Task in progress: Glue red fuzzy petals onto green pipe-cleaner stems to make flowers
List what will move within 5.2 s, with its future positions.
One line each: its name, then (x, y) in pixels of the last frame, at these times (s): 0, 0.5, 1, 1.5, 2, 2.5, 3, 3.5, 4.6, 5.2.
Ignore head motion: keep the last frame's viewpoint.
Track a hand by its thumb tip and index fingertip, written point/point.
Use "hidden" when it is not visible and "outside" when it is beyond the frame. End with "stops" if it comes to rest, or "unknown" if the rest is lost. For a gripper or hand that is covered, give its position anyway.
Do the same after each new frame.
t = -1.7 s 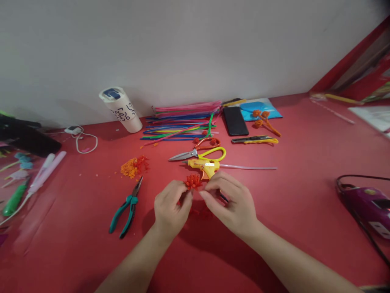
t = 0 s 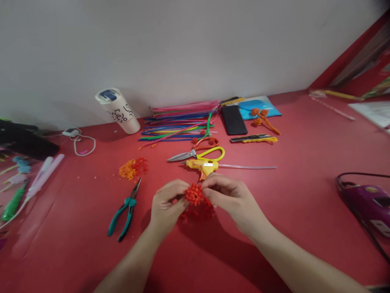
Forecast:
red fuzzy flower with green stem: (194, 195) (196, 197) (205, 207) (205, 206) (200, 198) (193, 189) (193, 190) (193, 190) (192, 193) (191, 197)
left hand: (191, 195)/(193, 200) (192, 197)/(195, 201) (197, 202)/(204, 208) (197, 201)/(201, 210) (192, 198)/(196, 193) (193, 189)/(194, 181) (193, 189)/(196, 181) (192, 189)/(196, 182) (196, 201)/(202, 183) (195, 203)/(204, 188)
right hand: (203, 190)/(202, 193) (205, 187)/(205, 193) (205, 192)/(210, 198) (206, 192)/(209, 199) (208, 188)/(210, 193) (202, 187)/(201, 192) (201, 187)/(199, 194) (201, 188)/(199, 192) (207, 184)/(201, 182) (213, 181)/(210, 187)

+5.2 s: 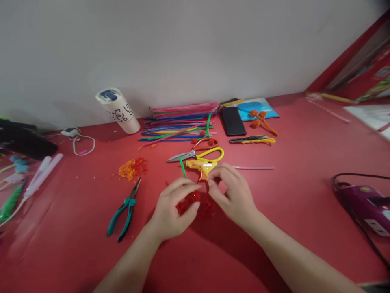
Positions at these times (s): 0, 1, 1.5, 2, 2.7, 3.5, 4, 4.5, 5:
red fuzzy flower with green stem: (191, 197) (180, 179) (192, 186) (197, 193) (195, 193) (193, 192) (193, 192) (191, 188) (193, 184)
left hand: (196, 203)/(204, 188) (178, 176)/(179, 173) (190, 192)/(189, 175) (193, 194)/(193, 177) (192, 192)/(191, 174) (192, 193)/(191, 181) (191, 192)/(190, 179) (189, 188)/(190, 179) (191, 186)/(187, 174)
right hand: (213, 181)/(210, 187) (213, 178)/(213, 186) (204, 181)/(199, 179) (203, 185)/(197, 187) (202, 190)/(194, 182) (202, 186)/(203, 192) (202, 186)/(203, 192) (204, 188)/(200, 193) (202, 187)/(199, 178)

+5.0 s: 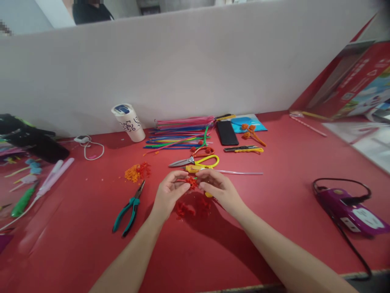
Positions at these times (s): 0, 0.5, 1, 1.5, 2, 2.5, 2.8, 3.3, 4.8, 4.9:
red fuzzy flower with green stem: (192, 183) (194, 181) (191, 180) (187, 179) (182, 177) (174, 176) (174, 175) stops
yellow hot glue gun: (199, 169) (199, 169) (199, 169) (202, 174) (220, 163) (206, 183) (202, 185) (201, 186) stops
left hand: (190, 184)/(187, 175) (182, 177)/(185, 175) (187, 180)/(187, 175) (184, 181)/(184, 174) (178, 179)/(180, 176) (171, 174)/(171, 177) (170, 173)/(170, 177) (170, 174)/(170, 176) (170, 173)/(171, 173) (172, 173)/(170, 172)
right hand: (200, 185)/(197, 178) (199, 185)/(197, 177) (204, 177)/(204, 181) (205, 181)/(211, 183) (212, 176)/(211, 174) (202, 192)/(208, 195) (199, 191)/(214, 197) stops

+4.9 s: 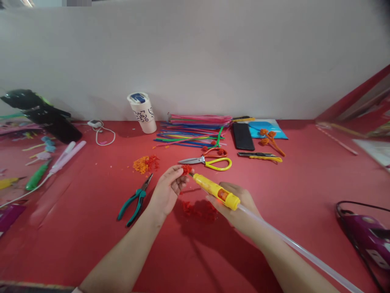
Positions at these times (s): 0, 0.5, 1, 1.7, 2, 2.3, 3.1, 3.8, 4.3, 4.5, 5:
red fuzzy flower with green stem: (186, 170) (171, 163) (172, 164) (178, 166) (181, 169) (195, 179) (203, 185) stops
yellow hot glue gun: (217, 192) (223, 173) (212, 177) (216, 174) stops
left hand: (184, 171)/(182, 169) (165, 163)/(166, 165) (168, 162)/(169, 165) (173, 166)/(176, 168) (177, 168)/(179, 170) (191, 178)/(192, 176) (202, 190)/(199, 181) (205, 191)/(198, 179) (205, 191)/(199, 180) (204, 188)/(197, 179) (202, 184)/(199, 177)
right hand: (209, 194)/(225, 204) (221, 182)/(224, 186) (214, 184)/(214, 185) (204, 208)/(203, 213) (204, 201)/(195, 205) (214, 189)/(212, 191) (214, 188)/(212, 192) (214, 186)/(213, 189) (213, 187)/(213, 190) (214, 183)/(214, 187) (212, 185)/(212, 190)

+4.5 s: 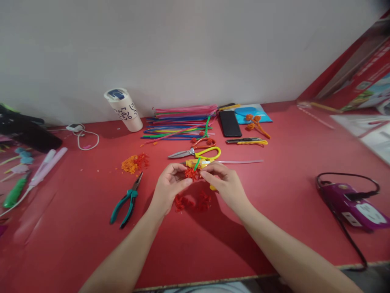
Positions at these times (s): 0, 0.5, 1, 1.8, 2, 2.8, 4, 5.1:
right hand: (202, 173)/(202, 177) (201, 176)/(201, 180) (201, 176)/(201, 181) (201, 176)/(201, 182) (201, 177)/(201, 181) (200, 176)/(199, 180) (200, 176)/(199, 180) (196, 181)/(198, 184)

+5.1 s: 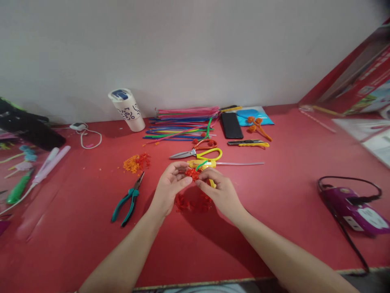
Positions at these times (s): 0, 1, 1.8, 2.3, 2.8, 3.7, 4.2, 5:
red fuzzy flower with green stem: (193, 174) (176, 167) (173, 168) (174, 170) (174, 169) (174, 170) (174, 170) (163, 164)
yellow hot glue gun: (204, 165) (211, 156) (219, 177) (216, 178) (218, 178) (217, 178) (212, 172) (206, 166)
left hand: (192, 178)/(188, 166) (171, 165)/(176, 163) (167, 166)/(173, 162) (170, 167)/(176, 163) (170, 167)/(176, 162) (170, 167)/(175, 162) (170, 165)/(176, 163) (159, 161)/(166, 159)
right hand: (198, 181)/(200, 185) (214, 162)/(219, 165) (211, 184)/(205, 181) (206, 185)/(211, 186) stops

